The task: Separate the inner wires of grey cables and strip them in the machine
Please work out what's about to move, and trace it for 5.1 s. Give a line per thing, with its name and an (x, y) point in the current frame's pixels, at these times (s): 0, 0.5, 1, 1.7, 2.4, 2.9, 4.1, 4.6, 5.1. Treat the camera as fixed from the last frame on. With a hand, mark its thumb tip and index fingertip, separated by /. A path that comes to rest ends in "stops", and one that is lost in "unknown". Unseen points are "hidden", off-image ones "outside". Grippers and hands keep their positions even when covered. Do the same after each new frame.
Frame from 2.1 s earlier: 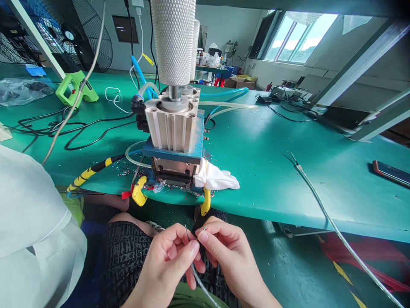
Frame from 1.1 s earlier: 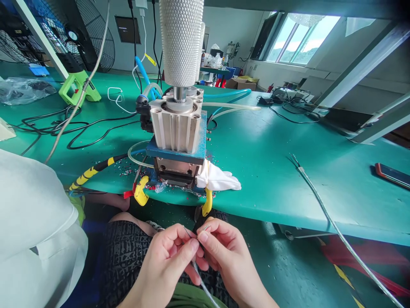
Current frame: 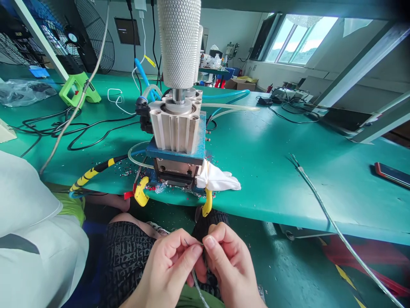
grey cable: (195, 280) (193, 278) (194, 282) (195, 282) (185, 278) (182, 275) (182, 255) stops
left hand: (201, 241)/(202, 263) (197, 238)/(200, 261) (201, 244)/(204, 269) (195, 250)/(200, 279) (181, 237)/(188, 267) (177, 228)/(184, 257) (166, 178)/(168, 195) stops
right hand: (209, 235)/(213, 257) (198, 230)/(199, 241) (199, 235)/(207, 253) (193, 237)/(197, 258) (181, 218)/(186, 242) (176, 214)/(179, 227) (165, 208)/(166, 197) stops

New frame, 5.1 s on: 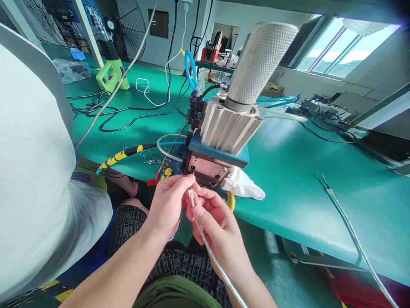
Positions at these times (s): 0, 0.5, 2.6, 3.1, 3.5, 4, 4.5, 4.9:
grey cable: (356, 238) (356, 238) (356, 238) outside (255, 241) (258, 258) (259, 256) (261, 257)
left hand: (197, 173)/(197, 190) (198, 188)/(204, 208) unknown
right hand: (196, 204)/(194, 192) (199, 231)/(201, 249) (283, 257)/(275, 261) outside unknown

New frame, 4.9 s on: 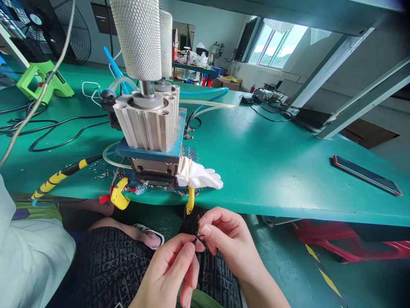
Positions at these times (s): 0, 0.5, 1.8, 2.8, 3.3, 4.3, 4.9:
grey cable: (193, 246) (194, 251) (180, 244) (179, 241) (184, 244) stops
left hand: (195, 237)/(202, 254) (193, 249)/(203, 265) (186, 241)/(192, 253) (180, 240)/(191, 256) (187, 240)/(196, 254) (190, 244)/(193, 266) (189, 243)/(194, 265)
right hand: (200, 225)/(202, 231) (204, 219)/(203, 229) (203, 224)/(201, 230) (197, 217)/(193, 228) (188, 226)/(190, 235) (190, 228)/(191, 244) (188, 228)/(189, 238)

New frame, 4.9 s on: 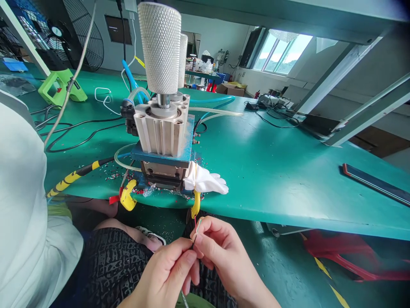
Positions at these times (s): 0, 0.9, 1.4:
grey cable: (192, 249) (190, 254) (189, 257)
left hand: (196, 247)/(200, 270) (193, 250)/(193, 272) (188, 247)/(190, 266)
right hand: (196, 231)/(196, 242) (191, 238)/(195, 258) (187, 248)/(190, 251)

